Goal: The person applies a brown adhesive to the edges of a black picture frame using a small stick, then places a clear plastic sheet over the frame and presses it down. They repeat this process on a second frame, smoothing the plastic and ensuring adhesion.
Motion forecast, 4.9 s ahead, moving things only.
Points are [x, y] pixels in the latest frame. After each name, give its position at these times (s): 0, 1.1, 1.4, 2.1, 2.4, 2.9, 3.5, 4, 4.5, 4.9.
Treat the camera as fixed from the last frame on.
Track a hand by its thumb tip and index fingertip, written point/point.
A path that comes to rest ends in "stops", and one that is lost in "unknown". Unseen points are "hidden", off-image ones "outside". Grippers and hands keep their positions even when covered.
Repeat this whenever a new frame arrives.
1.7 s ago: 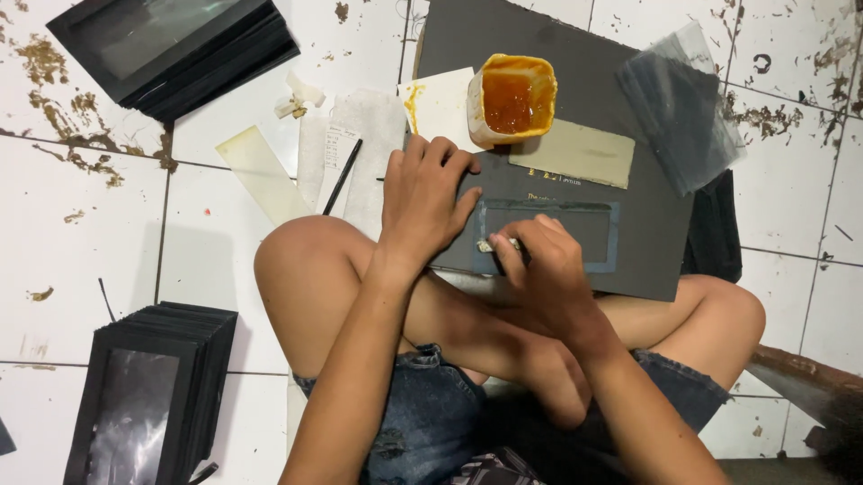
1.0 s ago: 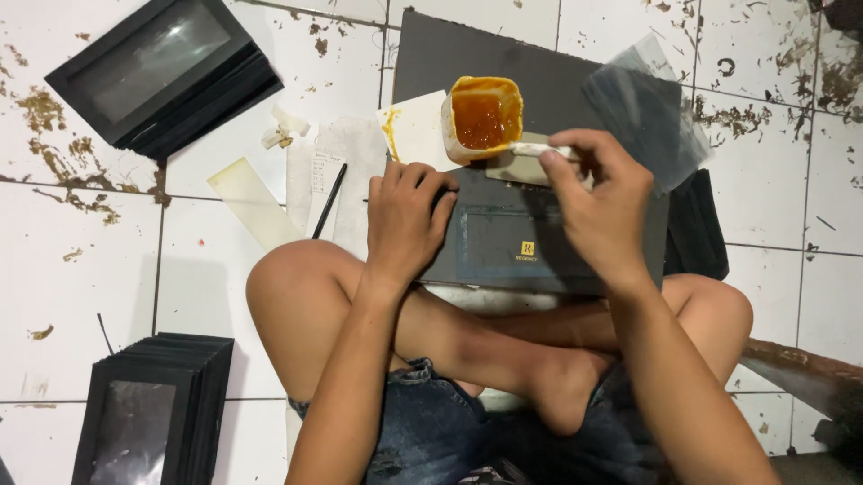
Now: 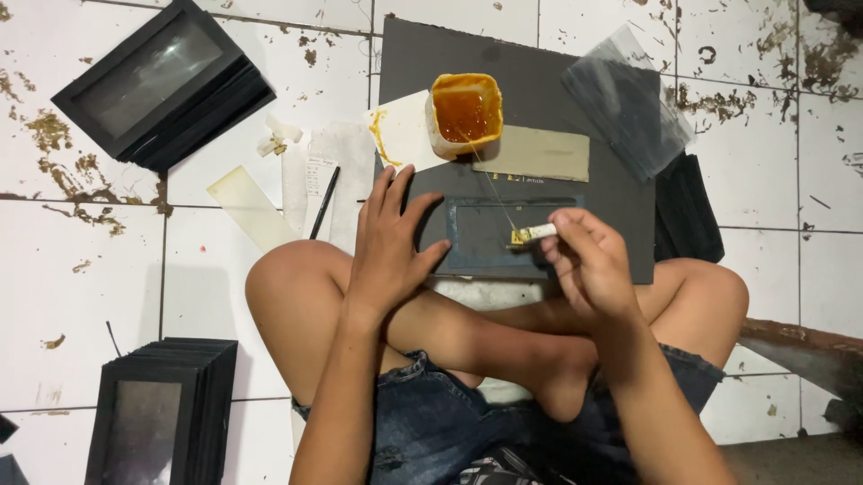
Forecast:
small white glue applicator stick: [537, 233] [493, 258] [472, 261] [521, 262] [524, 234] [466, 235] [531, 197] [476, 115] [542, 161] [635, 241]
left hand: [446, 245]/[438, 198] [442, 269]/[438, 201] [443, 269]/[436, 201] [445, 268]/[438, 200] [448, 263]/[442, 199] [444, 202]/[427, 160] [440, 197]/[432, 160] [440, 198]/[432, 161] [443, 202]/[432, 167] [443, 226]/[437, 177]
right hand: [561, 219]/[554, 218] [497, 253]/[494, 253] [474, 258]/[473, 257] [519, 262]/[518, 262] [525, 234]/[528, 231] [460, 232]/[462, 232] [540, 206]/[545, 196] [478, 101]/[489, 106] [560, 148]/[551, 154] [658, 231]/[641, 235]

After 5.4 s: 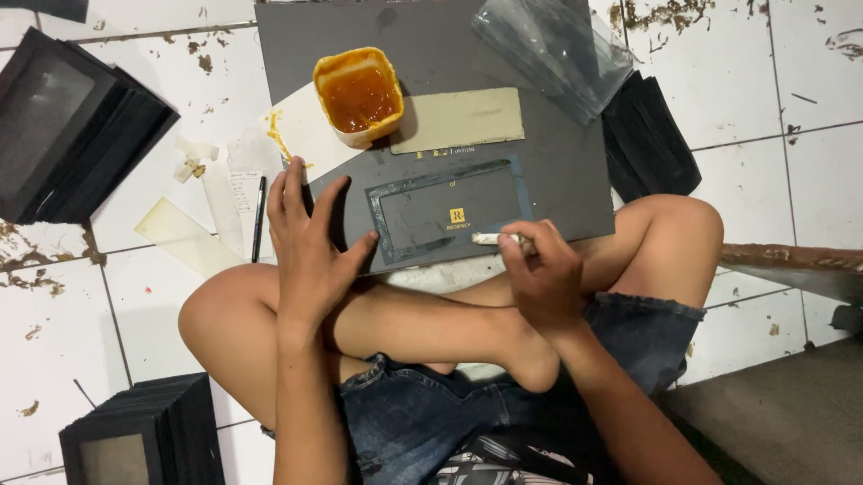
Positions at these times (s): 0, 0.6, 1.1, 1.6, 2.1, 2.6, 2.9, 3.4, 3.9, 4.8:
small white glue applicator stick: [498, 238] [479, 246] [521, 232] [529, 226] [559, 216] [429, 115] [357, 95] [436, 108] [548, 187] [525, 223]
left hand: [375, 237]/[346, 180] [379, 239]/[347, 181] [380, 238]/[350, 182] [385, 248]/[353, 183] [382, 251]/[352, 186] [375, 245]/[366, 212] [367, 236]/[362, 205] [353, 223]/[345, 197] [371, 241]/[352, 199] [374, 241]/[357, 197]
right hand: [501, 239]/[501, 235] [479, 250]/[479, 247] [518, 232]/[520, 232] [523, 221]/[526, 221] [559, 215]/[560, 217] [441, 118]/[445, 105] [351, 94]/[361, 82] [453, 75]/[450, 86] [574, 174]/[569, 164] [521, 228]/[525, 220]

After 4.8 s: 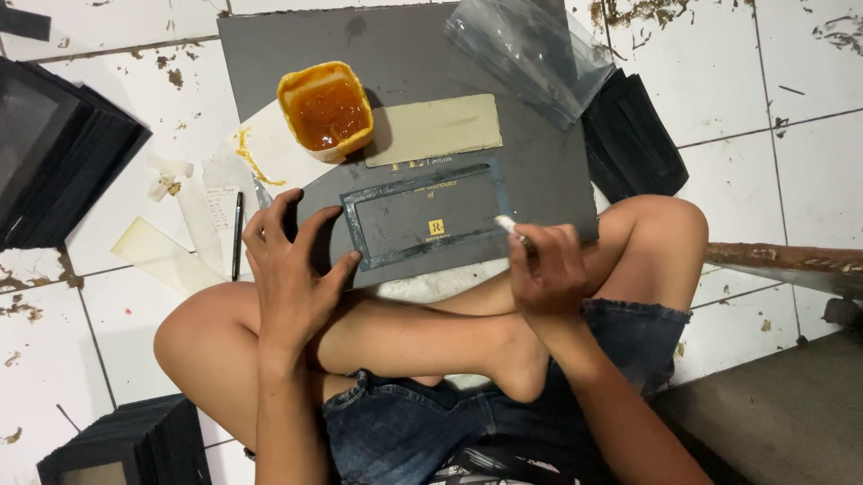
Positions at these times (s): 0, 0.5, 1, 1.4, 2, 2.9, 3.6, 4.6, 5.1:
small white glue applicator stick: [514, 230] [510, 233] [553, 164] [331, 104] [364, 114] [532, 168] [515, 202] [489, 164] [507, 178]
left hand: [360, 253]/[340, 209] [360, 252]/[340, 209] [350, 244]/[347, 220] [331, 226]/[323, 214] [314, 216]/[313, 208] [496, 158]/[491, 154] [481, 157]/[480, 153] [467, 152]/[475, 145] [465, 155]/[478, 142]
right hand: [510, 235]/[513, 227] [506, 239]/[503, 232] [563, 178]/[568, 169] [343, 109]/[337, 96] [374, 110]/[374, 107] [530, 164]/[531, 161] [503, 201]/[506, 204] [493, 168]/[494, 165] [513, 178]/[515, 177]

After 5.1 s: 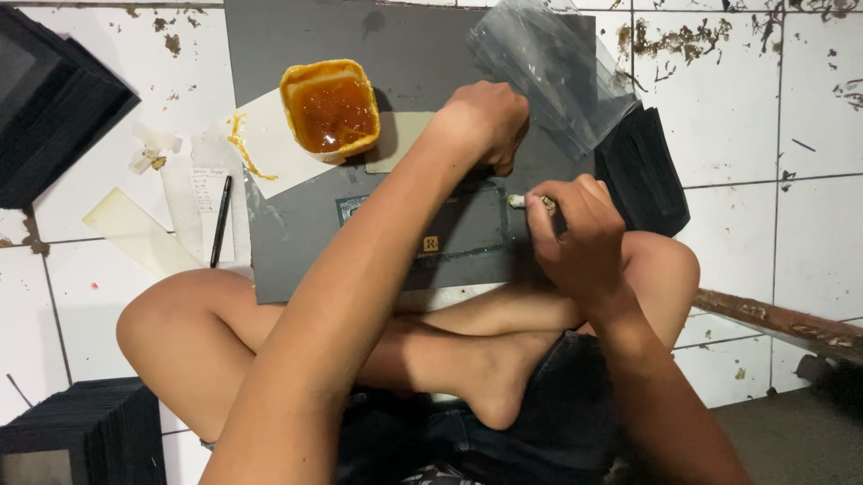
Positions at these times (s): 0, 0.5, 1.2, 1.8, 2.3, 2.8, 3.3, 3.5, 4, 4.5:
small white glue applicator stick: [529, 202] [522, 205] [573, 253] [596, 234] [482, 119] [462, 116] stops
clear plastic sheet: hidden hidden hidden hidden hidden [581, 56] [562, 60] [579, 59] [673, 316] [470, 353]
left hand: [486, 163]/[500, 151] [490, 166]/[502, 151] [497, 153]/[499, 148] [503, 179]/[540, 168] [364, 294]/[365, 259] [333, 290]/[331, 264] [351, 282]/[353, 258] [365, 288]/[370, 264] [493, 326]/[539, 307] [397, 361]/[396, 320]
right hand: [535, 199]/[537, 199] [528, 204]/[529, 203] [593, 257]/[594, 241] [593, 259]/[603, 233] [499, 146]/[497, 121] [615, 128]/[637, 105] [599, 139]/[641, 112] [623, 143]/[667, 106] [726, 374]/[752, 291] [546, 358]/[533, 294]

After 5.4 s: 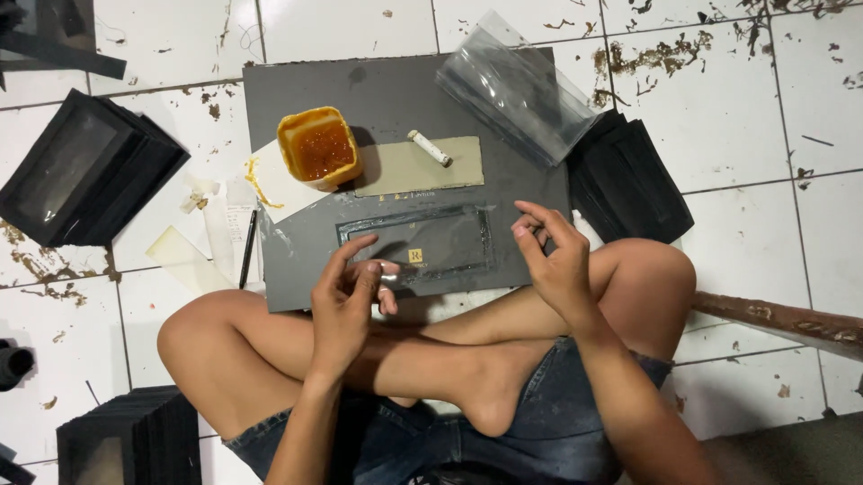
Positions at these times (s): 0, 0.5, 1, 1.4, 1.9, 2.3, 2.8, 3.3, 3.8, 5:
clear plastic sheet: [445, 253] [440, 251] [437, 250] [434, 249] [419, 247] [418, 248] [416, 248] stops
left hand: [371, 266]/[373, 236] [369, 264]/[368, 234] [370, 266]/[368, 235] [369, 266]/[367, 234] [370, 267]/[367, 233] [366, 265]/[363, 233] [350, 270]/[350, 245] [345, 267]/[340, 246] [334, 271]/[341, 249] [323, 219]/[313, 210]
right hand: [517, 229]/[516, 205] [518, 228]/[516, 206] [517, 230]/[515, 207] [514, 230]/[512, 210] [487, 245]/[483, 217] [486, 244]/[482, 220] [485, 244]/[482, 220] [483, 245]/[478, 220] [480, 243]/[476, 220] [357, 309]/[327, 293]

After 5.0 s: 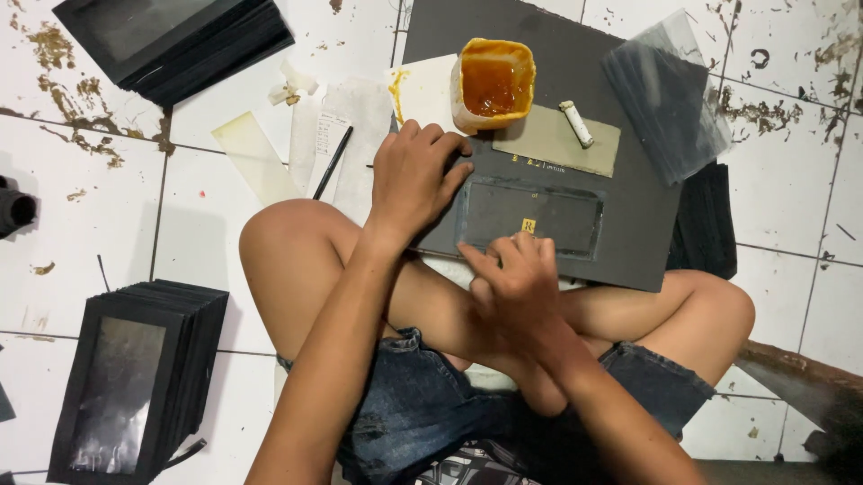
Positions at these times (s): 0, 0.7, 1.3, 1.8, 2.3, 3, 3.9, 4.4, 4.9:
black rectangular picture frame: [530, 220] [530, 220] [530, 220] [530, 220] [530, 220] [530, 220] [538, 234] [552, 226] [548, 222]
clear plastic sheet: [530, 220] [530, 220] [530, 220] [530, 220] [530, 220] [530, 220] [540, 235] [554, 227] [550, 223]
left hand: [467, 167]/[462, 153] [479, 173]/[476, 154] [485, 234]/[488, 168] [480, 242]/[488, 176] [563, 224]/[584, 212] [586, 206]/[619, 206] [505, 217]/[515, 202] [452, 288]/[495, 252] [532, 211]/[527, 184]
right hand: [483, 271]/[457, 246] [586, 226]/[591, 194] [501, 277]/[506, 228] [597, 283]/[603, 246] [619, 259]/[628, 223] [611, 303]/[603, 279] [602, 234]/[612, 207] [618, 299]/[619, 263] [531, 227]/[544, 188]

